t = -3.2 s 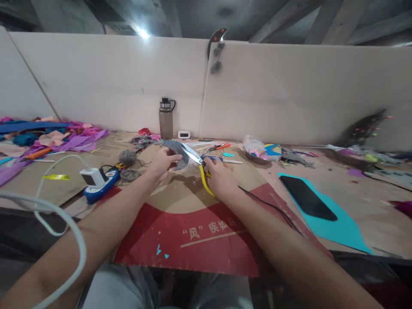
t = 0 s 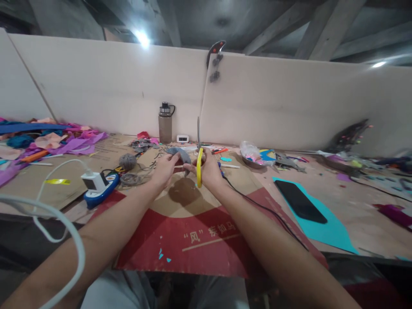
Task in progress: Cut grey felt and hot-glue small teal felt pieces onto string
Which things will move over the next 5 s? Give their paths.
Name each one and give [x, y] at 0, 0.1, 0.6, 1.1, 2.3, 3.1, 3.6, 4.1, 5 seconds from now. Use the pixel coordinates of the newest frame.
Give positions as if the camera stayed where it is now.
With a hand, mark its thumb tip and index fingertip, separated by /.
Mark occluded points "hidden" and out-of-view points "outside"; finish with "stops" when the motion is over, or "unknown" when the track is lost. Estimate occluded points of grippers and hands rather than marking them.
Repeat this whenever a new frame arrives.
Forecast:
scissors with yellow and red handles: [195, 157] [194, 156] [213, 157] [206, 160] [201, 162] [194, 165] [194, 165] [199, 162] [197, 162]
grey felt crescent: [181, 154] [179, 153] [170, 149] [175, 147] [165, 150] [166, 147] [167, 147] [166, 147] [163, 147]
left hand: [183, 152]/[182, 158] [183, 152]/[183, 157] [166, 149]/[167, 149] [172, 149]/[172, 147] [163, 143]/[165, 139] [166, 141]/[170, 139] [163, 142]/[168, 138] [163, 144]/[167, 139] [176, 150]/[169, 142]

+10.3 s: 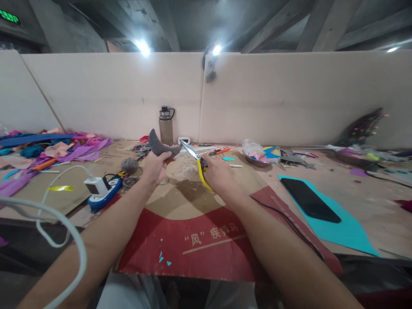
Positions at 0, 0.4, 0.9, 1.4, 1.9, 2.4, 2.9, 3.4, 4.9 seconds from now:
scissors with yellow and red handles: [200, 163] [197, 162] [194, 165] [195, 165] [195, 166] [193, 165] [201, 164] [217, 195] [201, 208]
left hand: [172, 152]/[167, 146] [163, 149]/[164, 146] [162, 143]/[170, 143] [158, 145]/[168, 146] [159, 143]/[167, 146] [171, 155]/[170, 151] [165, 153]/[167, 151] [164, 155]/[162, 155] [168, 155]/[165, 155]
right hand: [205, 166]/[202, 161] [201, 167]/[198, 158] [200, 171]/[196, 160] [201, 168]/[196, 163] [200, 169]/[196, 163] [198, 172]/[192, 161] [199, 167]/[199, 163] [215, 203]/[217, 194] unknown

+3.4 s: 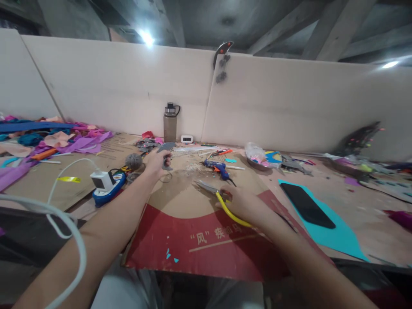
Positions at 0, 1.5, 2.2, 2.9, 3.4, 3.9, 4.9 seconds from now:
scissors with yellow and red handles: [220, 196] [201, 206] stops
blue hot glue gun: [218, 168] hidden [233, 171] stops

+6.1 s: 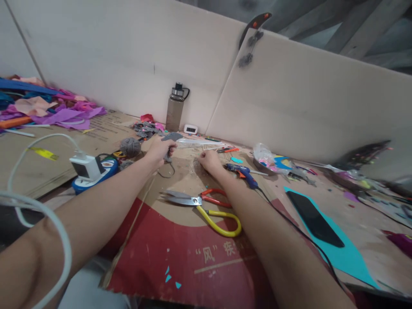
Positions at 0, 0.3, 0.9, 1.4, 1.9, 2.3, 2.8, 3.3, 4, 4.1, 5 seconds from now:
right hand: [200, 158]/[199, 160] [195, 158]/[194, 159] [211, 148]/[209, 153] [199, 160]/[198, 162] [203, 162]/[202, 165] [205, 161]/[204, 164] [200, 163]/[199, 165] [200, 164]/[198, 166] [194, 167]/[196, 175] [186, 207]/[186, 211] [188, 304]/outside

